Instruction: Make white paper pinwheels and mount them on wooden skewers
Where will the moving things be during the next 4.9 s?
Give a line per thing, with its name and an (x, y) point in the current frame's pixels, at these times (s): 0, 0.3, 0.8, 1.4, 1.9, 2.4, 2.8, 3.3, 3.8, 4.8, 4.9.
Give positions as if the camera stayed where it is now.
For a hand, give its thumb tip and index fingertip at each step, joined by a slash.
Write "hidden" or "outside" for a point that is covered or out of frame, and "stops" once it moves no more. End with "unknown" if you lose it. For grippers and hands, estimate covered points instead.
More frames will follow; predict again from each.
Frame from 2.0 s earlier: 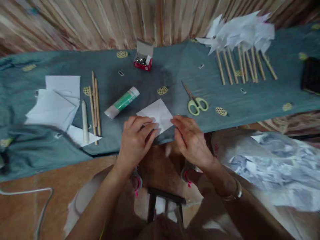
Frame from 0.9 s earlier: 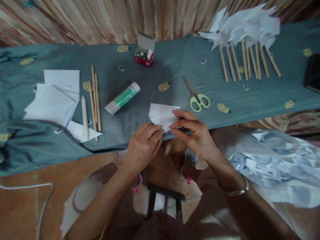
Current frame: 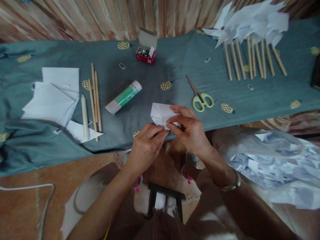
left hand: (165, 137)/(170, 134) (166, 136)/(169, 134) (165, 136)/(169, 133) (166, 135)/(169, 134) (166, 135)/(169, 133) (166, 134)/(169, 133) (165, 134)/(169, 134) (165, 134)/(168, 134) (157, 130)/(163, 128) (165, 134)/(168, 131) (165, 135)/(167, 131)
right hand: (170, 124)/(167, 124) (169, 125)/(169, 122) (172, 127)/(170, 127) (171, 127)/(169, 126) (172, 128)/(164, 124) (171, 129)/(163, 123) (172, 130)/(162, 124) (170, 130)/(158, 124) (184, 123)/(174, 110) (181, 131)/(174, 123) (180, 131)/(174, 125)

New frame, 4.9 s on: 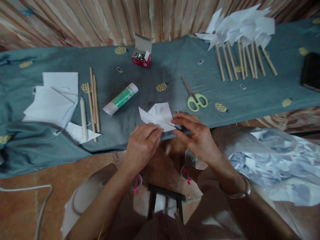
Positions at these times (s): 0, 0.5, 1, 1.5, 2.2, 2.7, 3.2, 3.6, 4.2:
left hand: (160, 134)/(163, 131) (160, 138)/(163, 135) (161, 139)/(166, 133) (160, 137)/(164, 134) (160, 136)/(164, 134) (160, 136)/(165, 134) (160, 137)/(164, 135) (160, 136)/(162, 134) (151, 129)/(156, 126)
right hand: (175, 130)/(170, 124) (170, 130)/(165, 129) (166, 125)/(163, 127) (164, 124)/(163, 126) (163, 125)/(162, 125) (164, 125)/(159, 126) (164, 129)/(158, 128) (162, 130)/(154, 129) (178, 122)/(169, 110)

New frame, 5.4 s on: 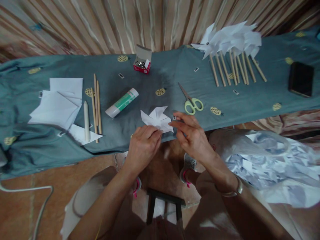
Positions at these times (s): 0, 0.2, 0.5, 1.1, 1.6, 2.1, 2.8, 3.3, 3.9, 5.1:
left hand: (160, 134)/(161, 134) (160, 136)/(161, 135) (159, 138)/(160, 136) (158, 138)/(160, 132) (158, 138)/(162, 135) (159, 138)/(162, 135) (158, 137)/(162, 134) (159, 136)/(162, 134) (158, 136)/(162, 133) (143, 126)/(146, 125)
right hand: (180, 130)/(169, 126) (177, 133)/(168, 129) (174, 136)/(169, 131) (166, 129)/(165, 130) (164, 128)/(162, 130) (164, 129)/(163, 130) (164, 128)/(163, 130) (164, 129)/(160, 129) (164, 129)/(158, 127) (164, 135)/(157, 127)

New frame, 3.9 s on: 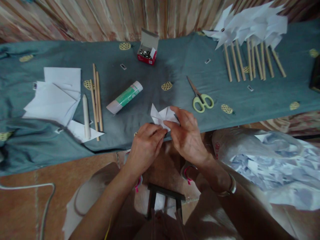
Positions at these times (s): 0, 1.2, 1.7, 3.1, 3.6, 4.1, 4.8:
white paper pinwheel: (163, 118) (161, 120) (160, 120) (160, 116) (162, 114) (162, 116) (157, 114)
left hand: (164, 135)/(168, 132) (148, 124)/(150, 122) (150, 122)/(150, 115) (164, 124)/(156, 109) (162, 121)/(153, 101) (164, 123)/(156, 106) (159, 119)/(152, 104)
right hand: (171, 128)/(163, 125) (169, 133)/(162, 125) (169, 131)/(162, 125) (168, 132)/(159, 120) (176, 121)/(184, 99) (165, 123)/(169, 107) (157, 118)/(162, 105)

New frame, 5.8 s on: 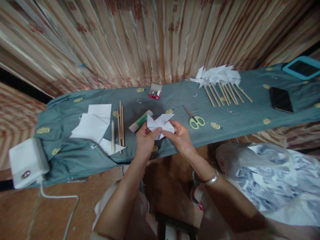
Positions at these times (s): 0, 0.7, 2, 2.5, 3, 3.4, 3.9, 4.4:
small metal thumbtack: hidden hidden hidden hidden hidden hidden (154, 87) (177, 129)
right hand: (162, 131)/(165, 122) (170, 104)/(169, 104) (152, 92)/(152, 94) (156, 90)/(155, 93) (155, 93)/(154, 95) (153, 92)/(152, 94) (154, 89)/(153, 88) (177, 130)/(177, 130)

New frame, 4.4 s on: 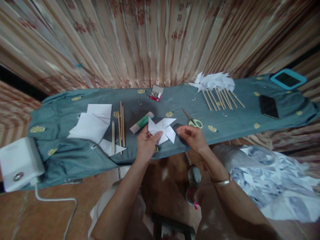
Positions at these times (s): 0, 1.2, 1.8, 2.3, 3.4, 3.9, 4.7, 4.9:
white paper pinwheel: (162, 129) (174, 131) (176, 133) (176, 133) (174, 132) (173, 131) (175, 133) (175, 133)
small metal thumbtack: (178, 131) (178, 138) stops
left hand: (165, 131)/(156, 124) (178, 134)/(170, 126) (180, 136)/(172, 128) (179, 136)/(172, 127) (178, 138)/(170, 128) (176, 136)/(169, 127) (179, 138)/(171, 128) (179, 138)/(171, 128)
right hand: (178, 132)/(177, 132) (178, 139)/(178, 140) stops

